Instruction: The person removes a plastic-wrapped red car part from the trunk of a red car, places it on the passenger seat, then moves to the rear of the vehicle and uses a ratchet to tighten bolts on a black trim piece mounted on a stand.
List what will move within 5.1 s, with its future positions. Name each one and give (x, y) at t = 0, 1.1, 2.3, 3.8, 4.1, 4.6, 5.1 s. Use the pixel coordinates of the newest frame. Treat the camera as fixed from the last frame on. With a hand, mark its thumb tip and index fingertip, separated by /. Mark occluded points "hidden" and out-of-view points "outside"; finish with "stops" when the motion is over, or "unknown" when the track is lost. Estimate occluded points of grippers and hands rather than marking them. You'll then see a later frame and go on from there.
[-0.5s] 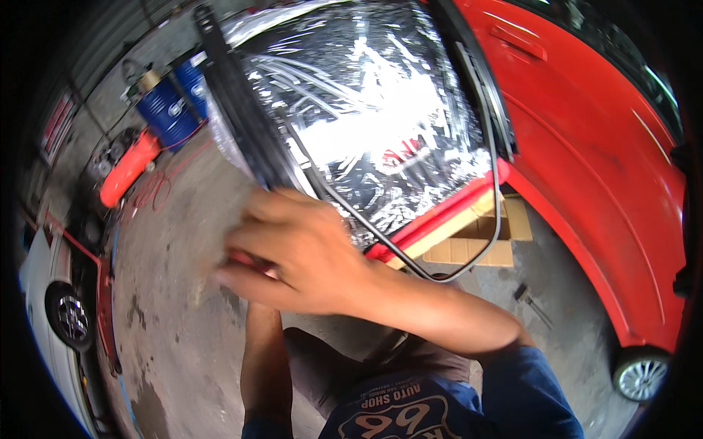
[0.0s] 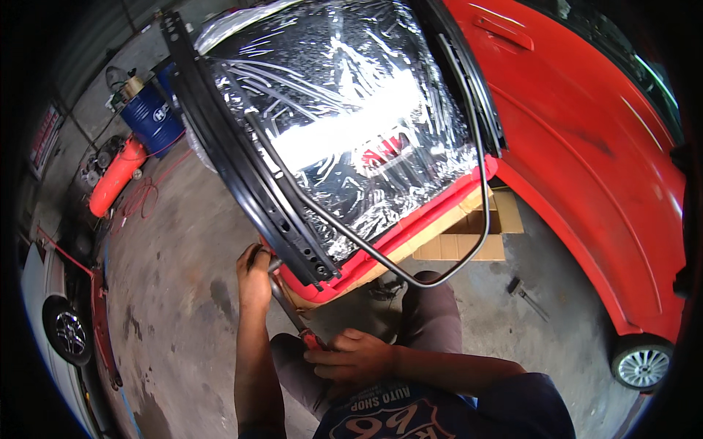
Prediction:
ratchet wrench with red handle: (297, 319) (296, 322) (288, 296) (286, 291) (298, 306) (292, 301) (246, 227)
left hand: (264, 248)/(273, 256) (290, 279)/(278, 260) (286, 258)/(284, 252) (292, 276)/(279, 260) (292, 275)/(281, 256) (291, 274)/(282, 257) (295, 267)/(290, 261)
right hand: (333, 392)/(315, 370) (305, 388)/(312, 379) (238, 332)/(263, 320) (248, 350)/(272, 336) (295, 368)/(311, 366) (278, 374)/(303, 366) (165, 218)/(194, 225)

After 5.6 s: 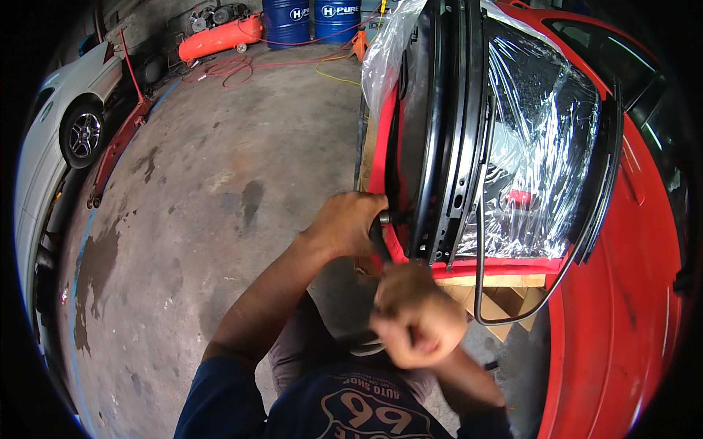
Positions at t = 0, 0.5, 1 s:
ratchet wrench with red handle: (386, 258) (381, 254) (384, 177)
left hand: (374, 242)/(376, 214) (376, 232)/(379, 217) (381, 225)/(383, 212)
right hand: (374, 314)/(390, 322) (334, 336)/(378, 318) (358, 94)/(383, 139)

